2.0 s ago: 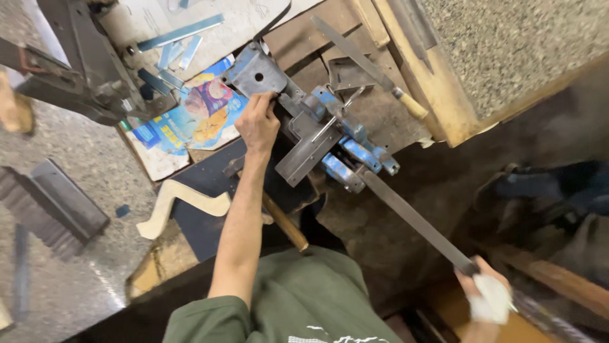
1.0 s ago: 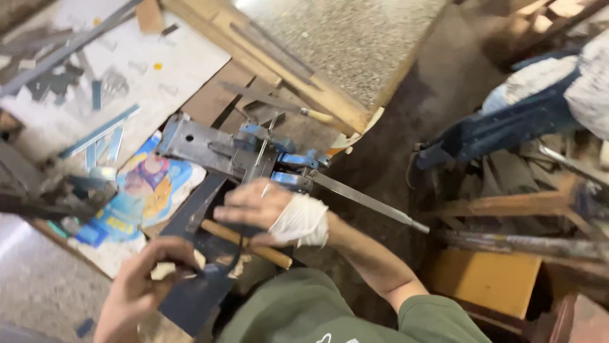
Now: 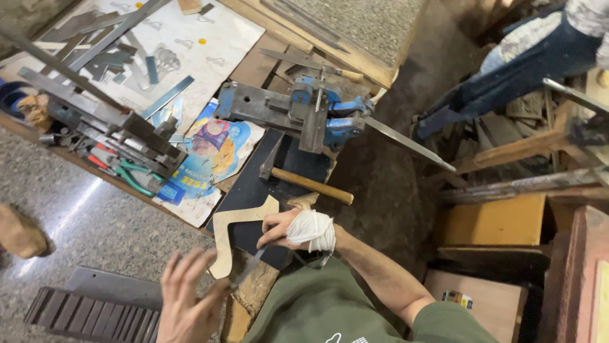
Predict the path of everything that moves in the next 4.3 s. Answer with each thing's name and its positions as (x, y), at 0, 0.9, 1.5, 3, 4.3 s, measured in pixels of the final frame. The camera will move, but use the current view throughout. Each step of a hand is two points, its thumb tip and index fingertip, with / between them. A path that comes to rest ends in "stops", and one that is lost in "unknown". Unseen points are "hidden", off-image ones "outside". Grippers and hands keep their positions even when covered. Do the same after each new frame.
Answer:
bent blue steel strip: (249, 267) (223, 247) (216, 282) (273, 246) (233, 223)
zigzag wooden template: (226, 217) (226, 221) (254, 179) (275, 220) (272, 181)
left hand: (225, 287)/(225, 281) (188, 272)/(153, 268) (182, 277)/(156, 273) (244, 249)/(207, 248) (202, 227)/(185, 222)
right hand: (272, 247)/(260, 245) (243, 220)/(232, 211) (234, 201)/(222, 181) (275, 229)/(252, 218) (263, 179)/(257, 169)

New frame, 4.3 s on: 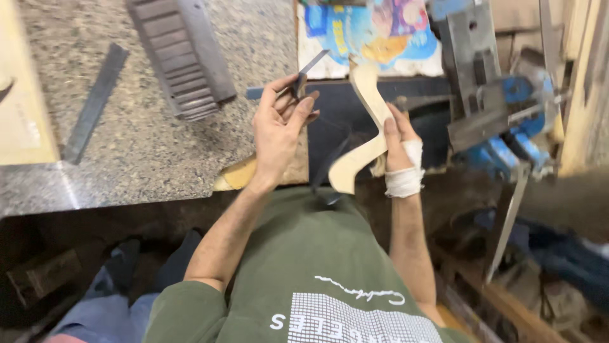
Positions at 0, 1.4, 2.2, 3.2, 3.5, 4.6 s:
bent blue steel strip: (331, 129) (219, 100) (215, 74) (212, 68) (215, 62) (227, 55)
zigzag wooden template: (383, 131) (341, 110) stops
wooden-handled hammer: (398, 141) (398, 141) (398, 141) (381, 126) (220, 128) (223, 142)
straight flat steel bar: (96, 103) (83, 98) (174, 114) (189, 108) stops
left hand: (309, 100)/(297, 76) (107, 121)/(97, 111) (162, 126)/(163, 120) (163, 131)/(169, 118) (167, 131)/(172, 116) (175, 118)/(179, 107)
right hand: (383, 122)/(384, 107) (219, 108)/(218, 126) (217, 118)/(213, 135) (382, 147)/(393, 131) (267, 173)/(265, 135) (281, 179)/(270, 139)

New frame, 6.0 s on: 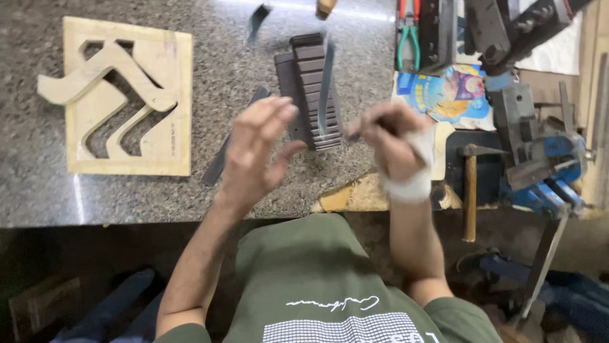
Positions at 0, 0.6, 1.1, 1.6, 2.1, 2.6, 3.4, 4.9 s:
bent blue steel strip: (333, 119) (379, 166) (410, 183) (418, 197) (427, 192) (423, 183) (427, 176) (432, 197)
zigzag wooden template: (440, 148) (408, 168) (440, 168) (437, 185) (438, 184) (444, 175) (472, 177) (441, 185)
left hand: (302, 139)/(293, 111) (361, 122)/(371, 106) (382, 134)/(379, 130) (398, 159)/(396, 150) (417, 170)/(417, 135) (411, 156)/(407, 125) (403, 148)/(398, 122) (417, 165)/(411, 134)
right hand: (362, 130)/(366, 120) (402, 157)/(424, 158) (437, 161)/(440, 139) (424, 192)/(429, 162) (424, 192)/(433, 159) (422, 183)/(434, 148) (479, 164)/(467, 156) (435, 196)/(434, 168)

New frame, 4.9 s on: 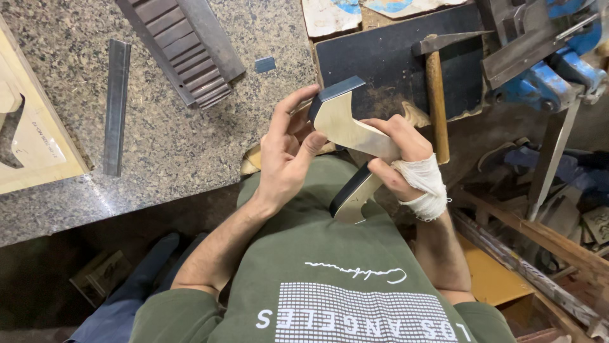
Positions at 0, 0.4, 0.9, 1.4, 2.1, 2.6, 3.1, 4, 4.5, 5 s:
bent blue steel strip: (362, 170) (363, 171) (344, 167) (368, 76) outside outside outside outside (565, 45) (311, 114)
zigzag wooden template: (379, 146) (379, 148) (374, 147) (388, 108) (414, 103) (414, 103) (414, 103) (414, 103) (414, 103) (387, 104)
long steel bender lever: (552, 157) (552, 157) (552, 157) (552, 157) (521, 168) (517, 184) (516, 179) (551, 167) (601, 167) (601, 167)
left hand: (323, 136)/(310, 89) (317, 133)/(320, 93) (303, 125)/(304, 110) (359, 81)/(366, 69) outside outside outside outside (544, 54)/(557, 3) (271, 70)/(236, 20)
right hand: (376, 161)/(366, 122) (378, 163)/(369, 125) (360, 165)/(360, 127) (387, 109)/(404, 89) (530, 202)/(536, 206) (552, 224)/(558, 223) (544, 217)/(547, 213) (562, 190)/(577, 183) (538, 84)/(553, 54) (382, 105)/(407, 90)

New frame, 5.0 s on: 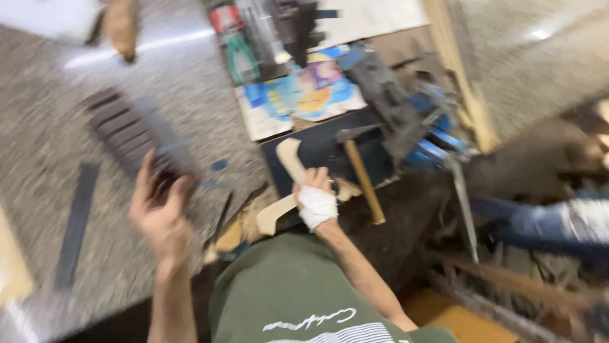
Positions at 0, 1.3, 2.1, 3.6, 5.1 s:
bent blue steel strip: (219, 205) (303, 195) (298, 207) (315, 215) (262, 195)
zigzag wooden template: (297, 186) (321, 190) (307, 189) (326, 198) (305, 174)
wooden-handled hammer: (361, 171) (361, 171) (361, 171) (361, 171) (348, 163)
left hand: (183, 180)/(155, 152) (270, 191)/(246, 167) (267, 194)/(248, 172) (293, 203)/(280, 176) (234, 190)/(236, 184)
right hand: (293, 187)/(310, 174) (308, 203)/(317, 168) (311, 204)/(299, 173) (329, 207)/(316, 176) (330, 176)/(341, 162)

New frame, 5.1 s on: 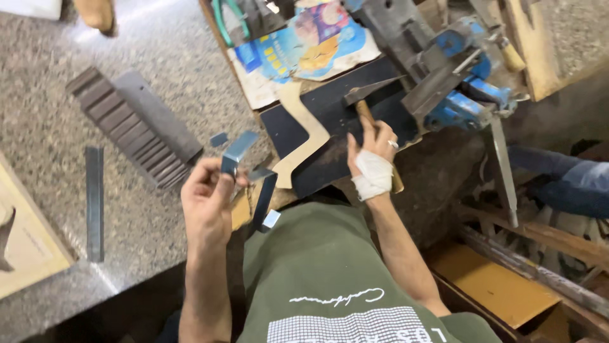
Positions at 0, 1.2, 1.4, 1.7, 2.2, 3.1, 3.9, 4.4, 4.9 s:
bent blue steel strip: (262, 176) (468, 144) (469, 146) (462, 149) (470, 145) (467, 149) (277, 160) (279, 169) (305, 203)
zigzag wooden template: (317, 136) (317, 136) (317, 136) (317, 136) (317, 136) (317, 136) (317, 136) (360, 132) (315, 167)
wooden-handled hammer: (369, 122) (490, 214) (491, 200) (513, 191) (491, 175) (491, 206) (374, 130) (365, 134) (354, 138)
left hand: (227, 173)/(230, 166) (459, 156)/(455, 149) (458, 155)/(461, 151) (451, 159)/(449, 156) (455, 156)/(461, 152) (457, 159)/(449, 153) (238, 155)/(223, 131) (224, 165)/(211, 141) (248, 173)/(237, 147)
right hand: (349, 139)/(362, 122) (468, 220)/(469, 217) (468, 208)/(482, 204) (481, 202)/(509, 196) (467, 192)/(492, 183) (471, 214)/(489, 208) (366, 144)/(375, 120) (350, 124)/(360, 100) (308, 170)/(289, 139)

